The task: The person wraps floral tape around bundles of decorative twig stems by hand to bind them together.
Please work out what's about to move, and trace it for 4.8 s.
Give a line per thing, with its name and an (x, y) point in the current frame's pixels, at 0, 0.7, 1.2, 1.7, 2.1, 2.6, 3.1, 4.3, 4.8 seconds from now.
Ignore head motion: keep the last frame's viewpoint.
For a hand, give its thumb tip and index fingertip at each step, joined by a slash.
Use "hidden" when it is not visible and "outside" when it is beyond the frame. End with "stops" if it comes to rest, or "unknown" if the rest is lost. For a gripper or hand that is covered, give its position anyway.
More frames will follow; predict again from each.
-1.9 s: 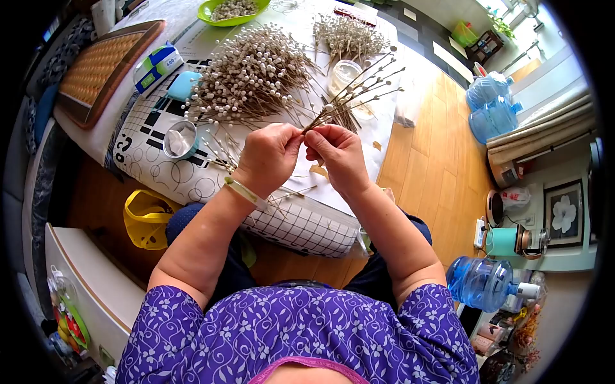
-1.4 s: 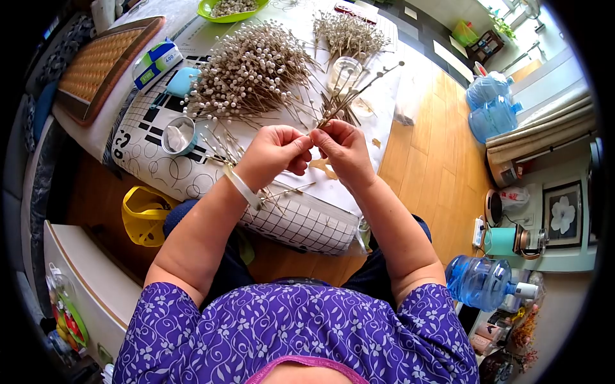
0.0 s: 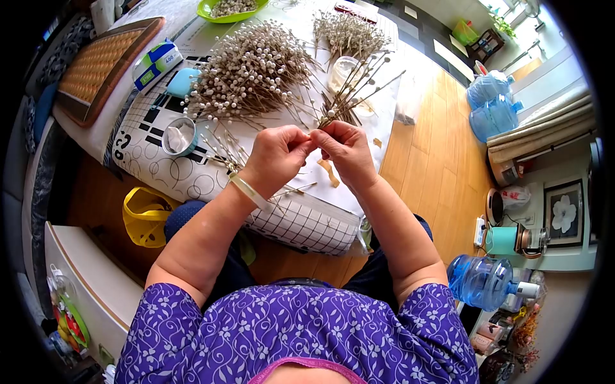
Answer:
bundle of budded twig stems: (342, 100) (333, 101) (341, 102) (335, 102) (333, 102) (328, 98) (316, 104) (301, 108) (321, 118)
strip of tan floral tape: (328, 170) (330, 172) (330, 169) (334, 167) (331, 166) (333, 162) (335, 166) (315, 156) (324, 189)
left hand: (313, 143)/(310, 148) (307, 137)/(311, 146) (316, 143)/(314, 148) (308, 137)/(310, 145) (315, 142)/(314, 145) (312, 138)/(312, 145) (315, 142)/(318, 140) (303, 142)/(307, 145) (321, 155)/(321, 155)
right hand: (315, 132)/(316, 141) (320, 135)/(316, 138) (318, 136)/(315, 141) (322, 133)/(316, 137) (319, 133)/(314, 137) (321, 132)/(314, 135) (319, 143)/(319, 145) (326, 163)/(326, 168) (316, 168)/(316, 159)

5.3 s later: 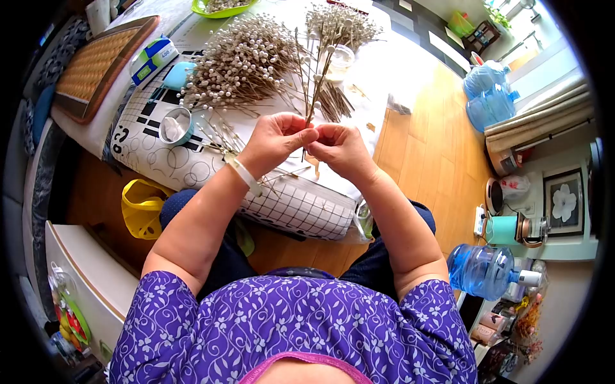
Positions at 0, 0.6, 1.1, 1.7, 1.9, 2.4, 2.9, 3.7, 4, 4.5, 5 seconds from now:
bundle of budded twig stems: (311, 96) (323, 107) (311, 103) (307, 99) (311, 97) (313, 97) (303, 96) (305, 96) (306, 97) (307, 96) (317, 99)
strip of tan floral tape: (312, 161) (334, 159) (318, 162) (333, 174) (332, 173) (330, 171) (316, 157) (319, 163) (321, 165) (323, 166) (325, 168)
left hand: (314, 136)/(312, 133) (319, 143)/(318, 144) (316, 142)/(305, 144) (315, 137)/(308, 140) (318, 139)/(313, 140) (317, 135)/(317, 133) (315, 133)/(314, 134) (315, 131)/(317, 134) (316, 134)/(317, 135) (320, 138)/(324, 137) (320, 144)/(321, 143)
right hand: (307, 142)/(306, 143) (347, 148)/(341, 127) (307, 151)/(311, 154) (309, 149)/(311, 152) (313, 150)/(313, 151) (313, 148)/(312, 147) (313, 146)/(312, 144) (317, 154)/(318, 154) stops

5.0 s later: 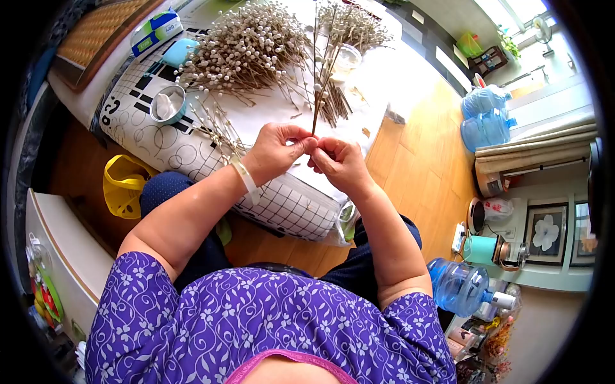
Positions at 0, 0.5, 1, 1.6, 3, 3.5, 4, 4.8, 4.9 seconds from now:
bundle of budded twig stems: (318, 96) (318, 91) (326, 95) (285, 73) (256, 73) (258, 72) (272, 67) (325, 75) (328, 72)
strip of tan floral tape: (316, 168) (321, 160) (327, 151) hidden hidden hidden hidden hidden hidden
thin glue applicator stick: hidden hidden hidden (361, 94) (309, 114) (308, 115) (350, 101) hidden hidden
left hand: (315, 143)/(316, 142) (312, 136)/(314, 139) (320, 148)/(323, 150) (303, 112)/(302, 120) (288, 94)/(289, 97) (291, 96)/(290, 98) (294, 104)/(292, 106) (307, 133)/(303, 130) (312, 131)/(311, 130)
right hand: (313, 150)/(307, 152) (314, 147)/(315, 152) (320, 124)/(318, 130) (373, 98)/(376, 98) (324, 129)/(322, 122) (323, 129)/(321, 122) (358, 110)/(357, 108) (304, 120)/(307, 126) (310, 117)/(309, 123)

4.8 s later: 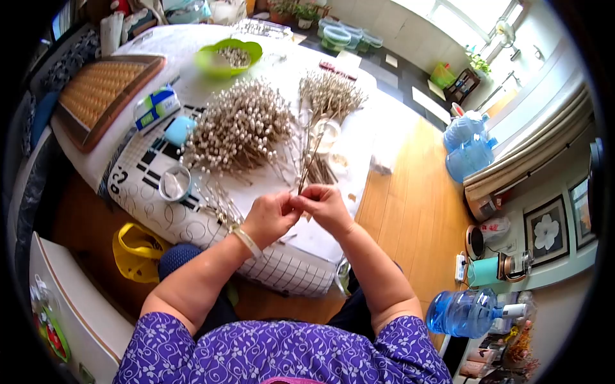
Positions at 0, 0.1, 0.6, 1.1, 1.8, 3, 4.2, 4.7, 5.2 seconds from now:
bundle of budded twig stems: (309, 156) (310, 155) (319, 150) (321, 162) (316, 164) (316, 160) (338, 87) (328, 90) (328, 90)
strip of tan floral tape: hidden hidden hidden hidden (317, 216) (314, 214) hidden (333, 178) hidden
left hand: (299, 209)/(296, 207) (303, 208)/(302, 207) (307, 213)/(311, 214) (310, 214)/(314, 221) (311, 217)/(309, 223) (304, 205)/(307, 209) (316, 236)/(317, 239) (312, 240)/(313, 240) (304, 238)/(302, 237)
right hand: (296, 198)/(298, 203) (300, 195)/(300, 200) (310, 191)/(304, 199) (314, 190)/(308, 198) (310, 193)/(309, 198) (307, 190)/(305, 196) (340, 88)/(345, 97) (325, 151)/(322, 156) (240, 120)/(247, 115)

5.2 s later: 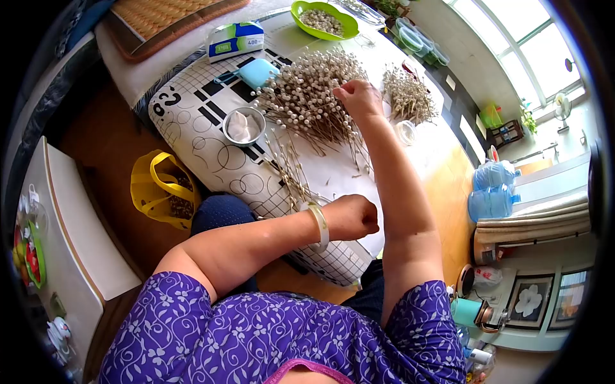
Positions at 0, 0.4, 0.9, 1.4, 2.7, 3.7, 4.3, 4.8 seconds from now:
single budded twig stem: (336, 94) (363, 108) (359, 135) (309, 70) (376, 144) (395, 148) (398, 152) (405, 160)
single budded twig stem: hidden hidden hidden hidden (396, 159) (400, 156) (410, 156) (418, 153)
left hand: (374, 230)/(369, 228) (369, 210)/(369, 209) (358, 149)/(363, 149) (317, 101)/(321, 104) (363, 167)/(363, 168) (380, 180)/(377, 181) (377, 183)/(375, 187) (380, 185)/(378, 190)
right hand: (338, 90)/(345, 88) (363, 83)/(361, 85) (359, 157)/(360, 161) (314, 129)/(314, 126) (386, 172)/(384, 177) (390, 176)/(381, 178) stops

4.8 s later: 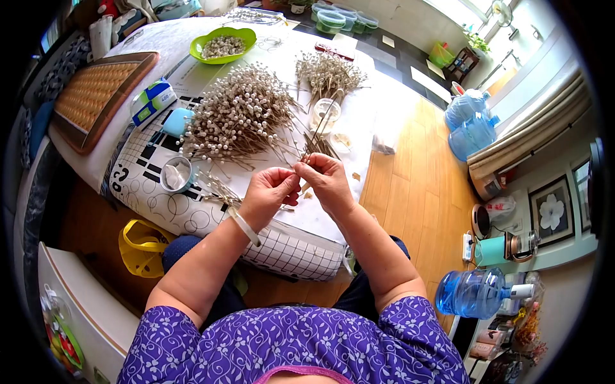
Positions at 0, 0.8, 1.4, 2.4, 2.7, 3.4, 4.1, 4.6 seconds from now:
strip of tan floral tape: (307, 188) (312, 185) (318, 195) hidden hidden (309, 204) (320, 188) (320, 188)
single budded twig stem: (311, 140) (319, 136) (317, 134) (231, 127) (219, 126) (220, 115) (300, 134) (304, 128)
single budded twig stem: (322, 127) (329, 132) (325, 130) (234, 126) (222, 125) (224, 114) (305, 134) (309, 128)
short budded twig stem: hidden hidden hidden (252, 229) (241, 236) (265, 216) (318, 129) (322, 129)
left hand: (295, 176)/(298, 181) (299, 180)/(301, 183) (300, 182)/(301, 184) (235, 148)/(239, 145) (225, 144)/(230, 142) (228, 140)/(233, 140) (295, 171)/(299, 173) (297, 172)/(301, 174)
right hand: (299, 165)/(299, 170) (305, 159)/(305, 163) (301, 165)/(305, 169) (272, 205)/(275, 199) (245, 226)/(255, 222) (289, 177)/(289, 180) (305, 161)/(305, 163) (308, 160)/(306, 164)

